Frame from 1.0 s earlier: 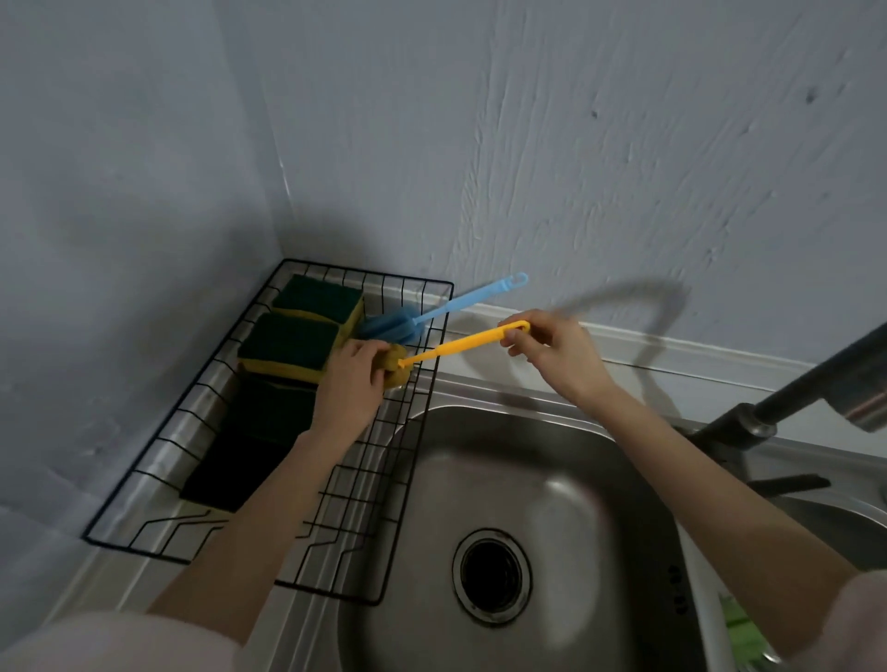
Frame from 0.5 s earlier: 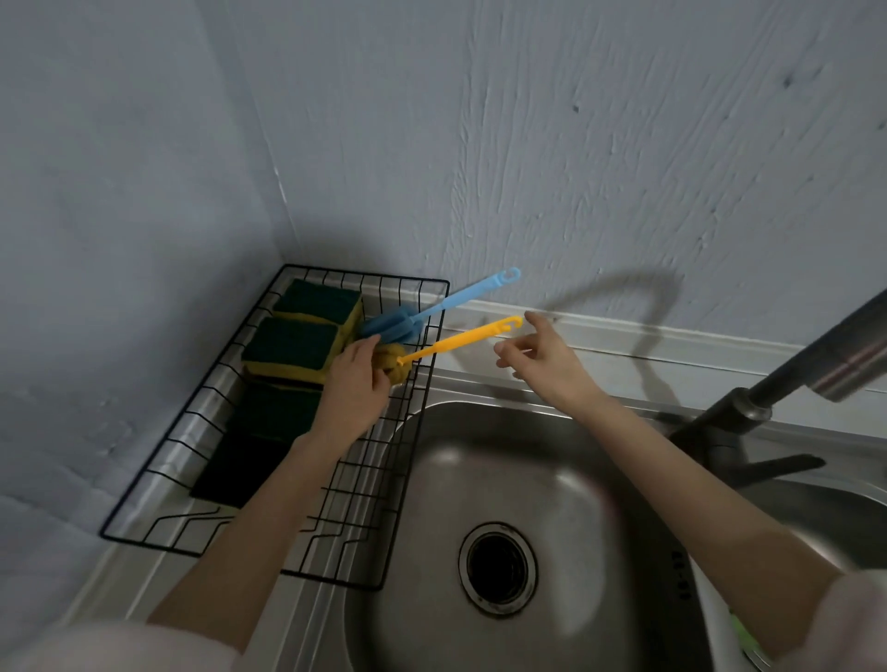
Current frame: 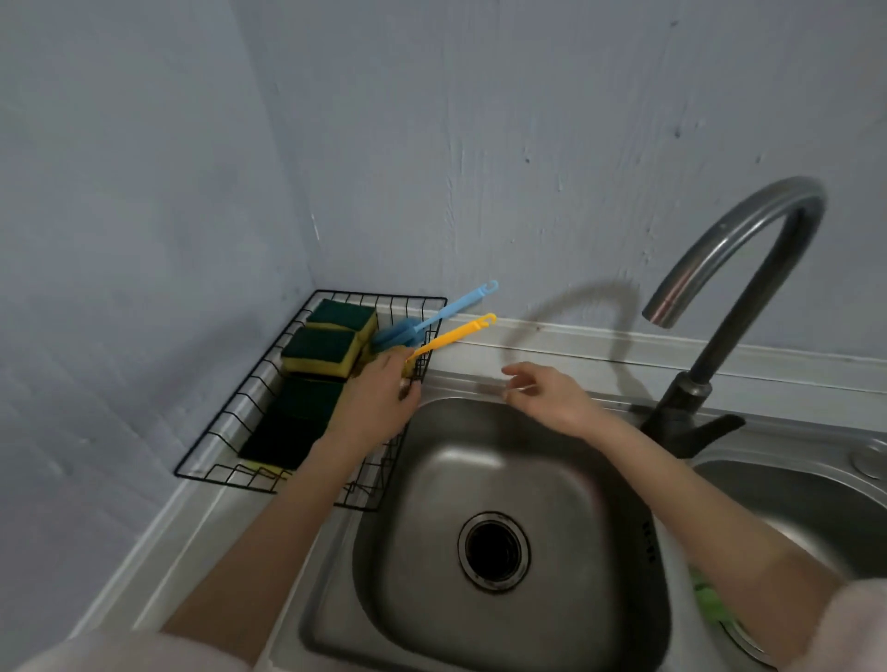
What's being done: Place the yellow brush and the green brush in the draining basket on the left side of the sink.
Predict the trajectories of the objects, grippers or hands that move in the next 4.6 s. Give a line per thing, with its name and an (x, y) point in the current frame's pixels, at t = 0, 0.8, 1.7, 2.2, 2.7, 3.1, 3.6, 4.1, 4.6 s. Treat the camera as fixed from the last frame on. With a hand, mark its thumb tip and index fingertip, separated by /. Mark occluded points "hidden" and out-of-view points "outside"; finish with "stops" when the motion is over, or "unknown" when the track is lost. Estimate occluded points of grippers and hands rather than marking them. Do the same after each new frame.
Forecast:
green sponge brush: (715, 604) (715, 604) (758, 589) (754, 589) (789, 559) (770, 520) (566, 486) (461, 408) (428, 369)
left hand: (420, 381)/(416, 352) (659, 515)/(641, 467) (745, 619)/(719, 567) (720, 605)/(710, 558) (769, 589)/(743, 546) (715, 520)/(704, 491) (504, 488)/(507, 461) (389, 420)/(391, 395) (367, 387)/(369, 365)
right hand: (502, 392)/(500, 369) (704, 519)/(678, 494) (794, 588)/(764, 569) (781, 583)/(759, 570) (818, 552)/(798, 538) (790, 524)/(781, 509) (608, 492)/(599, 477) (515, 389)/(509, 377) (464, 350)/(458, 342)

